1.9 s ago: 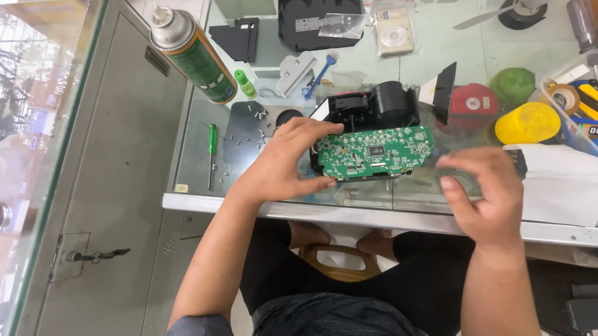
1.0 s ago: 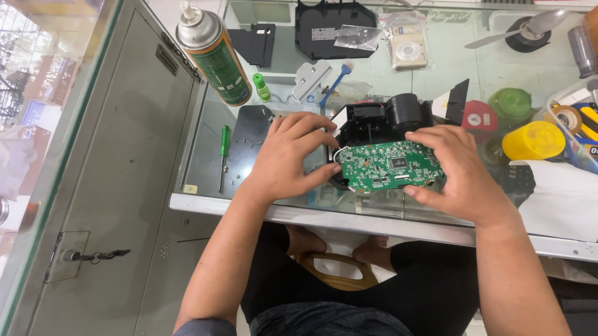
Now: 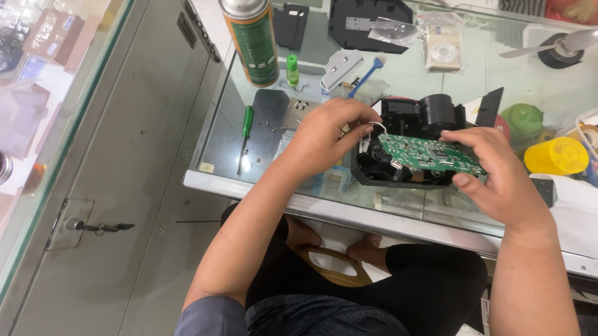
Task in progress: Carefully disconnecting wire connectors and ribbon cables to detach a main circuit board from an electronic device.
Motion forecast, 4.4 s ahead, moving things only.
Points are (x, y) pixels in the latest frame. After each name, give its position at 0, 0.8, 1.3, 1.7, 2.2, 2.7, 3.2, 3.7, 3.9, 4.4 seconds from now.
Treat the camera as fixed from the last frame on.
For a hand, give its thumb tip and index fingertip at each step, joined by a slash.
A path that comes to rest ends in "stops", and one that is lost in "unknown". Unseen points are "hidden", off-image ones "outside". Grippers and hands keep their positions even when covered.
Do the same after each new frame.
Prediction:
green circuit board: (432, 155) (430, 151) (435, 152) (433, 150) (430, 154) (421, 160) (418, 158) (428, 148) (420, 150) (418, 150)
left hand: (368, 126)/(377, 124) (401, 215)/(403, 169) (395, 188)/(413, 174) (423, 195)/(421, 162) (406, 195)/(405, 170) (380, 199)/(379, 187) (358, 166)/(366, 156) (383, 173)/(387, 165) (376, 179)/(377, 174) (369, 180)/(371, 176)
right hand: (456, 176)/(444, 136) (451, 172)/(441, 133) (452, 175)/(446, 134) (451, 172)/(447, 131) (445, 177)/(445, 135) (430, 190)/(440, 139) (427, 185)/(431, 142) (450, 170)/(441, 133) (437, 175)/(436, 135) (431, 178)/(433, 138)

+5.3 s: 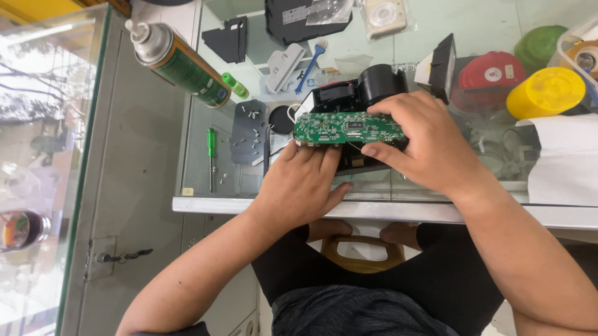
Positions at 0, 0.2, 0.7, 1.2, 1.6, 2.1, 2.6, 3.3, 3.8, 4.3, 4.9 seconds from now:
left hand: (350, 185)/(337, 143) (354, 174)/(335, 127) (361, 176)/(334, 136) (368, 174)/(336, 128) (371, 175)/(334, 132) (370, 174)/(332, 139) (360, 177)/(325, 150) (346, 175)/(331, 150) (342, 190)/(327, 148) (326, 179)/(319, 150) (334, 183)/(313, 165)

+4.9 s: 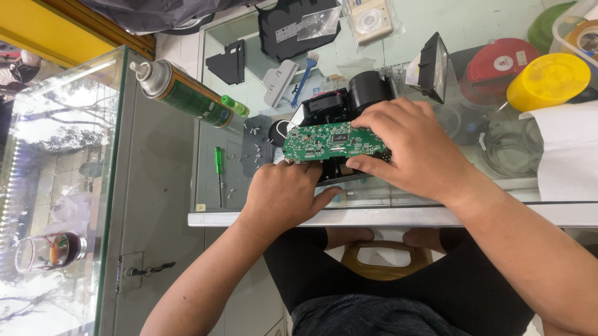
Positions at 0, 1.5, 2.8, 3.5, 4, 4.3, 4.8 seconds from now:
left hand: (331, 191)/(311, 174) (336, 190)/(308, 181) (316, 189)/(314, 164) (375, 199)/(355, 163) (376, 187)/(360, 164) (377, 183)/(360, 161) (369, 216)/(364, 201)
right hand: (344, 163)/(353, 125) (343, 164)/(351, 125) (343, 159)/(346, 125) (337, 155)/(341, 126) stops

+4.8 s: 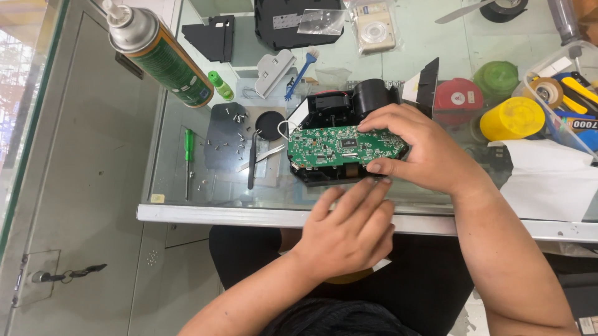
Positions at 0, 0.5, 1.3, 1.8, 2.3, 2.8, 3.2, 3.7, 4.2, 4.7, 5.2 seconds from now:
left hand: (389, 222)/(384, 206) (407, 210)/(399, 168) (409, 199)/(390, 168) (390, 252)/(390, 233) (346, 187)/(346, 176) (349, 185)/(347, 177) (349, 189)/(348, 182) (308, 193)/(313, 179) (297, 164)/(290, 156) stops
right hand: (366, 165)/(359, 131) (366, 161)/(360, 131) (360, 163)/(357, 131) (366, 163)/(359, 132) (360, 171)/(358, 130) (370, 179)/(355, 142) (369, 178)/(353, 144) (374, 179)/(355, 147) (378, 171)/(360, 145) (381, 160)/(363, 142) (386, 161)/(377, 138)

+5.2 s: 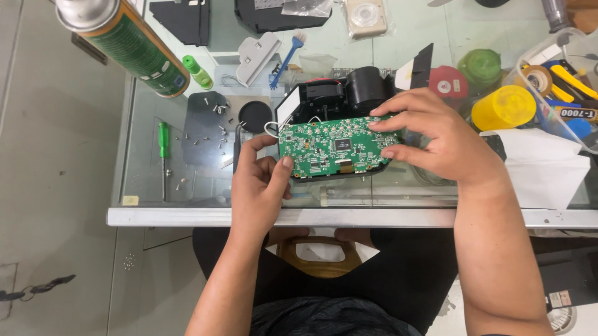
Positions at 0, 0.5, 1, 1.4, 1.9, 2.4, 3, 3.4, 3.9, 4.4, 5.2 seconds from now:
thin white wire: (272, 128) (272, 128) (272, 128) (272, 128) (272, 128) (272, 128) (272, 128) (272, 123) (271, 126) (277, 124) (287, 114)
left hand: (286, 159)/(278, 146) (287, 160)/(278, 144) (285, 160)/(277, 145) (275, 160)/(272, 142) (300, 178)/(279, 151) (302, 178)/(279, 150) (256, 162)/(253, 136) (260, 128)/(264, 121) (258, 127)/(264, 121) (262, 135)/(260, 131) (277, 111)/(282, 106)
right hand: (382, 154)/(373, 129) (392, 151)/(378, 129) (403, 140)/(401, 125) (396, 141)/(393, 125) (400, 162)/(386, 124) (400, 161)/(385, 121) (399, 135)/(389, 120) (287, 123)/(280, 117) (280, 127)/(281, 122) (295, 134)/(297, 123) (302, 130)/(300, 128)

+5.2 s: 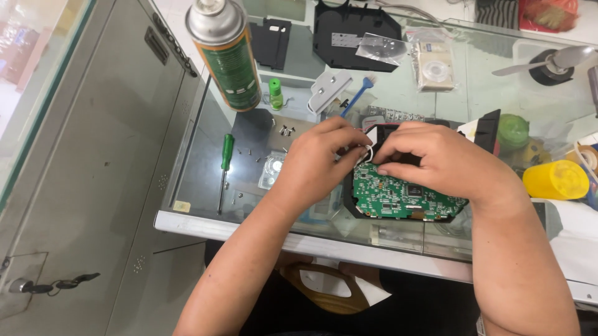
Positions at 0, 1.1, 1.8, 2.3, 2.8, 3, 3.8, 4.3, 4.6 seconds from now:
left hand: (361, 149)/(367, 146) (375, 155)/(378, 154) (365, 152)/(359, 132) (362, 150)/(364, 148) (348, 161)/(367, 164) (343, 161)/(368, 162) (373, 160)/(371, 152) (368, 162)/(370, 153) (361, 159)/(374, 149)
right hand: (381, 171)/(377, 169) (383, 170)/(386, 172) (382, 157)/(377, 157) (382, 155)/(379, 158) (380, 156)/(379, 155) (378, 156)/(375, 148) (427, 124)/(407, 124) (399, 134)/(393, 128) (403, 125)/(396, 125)

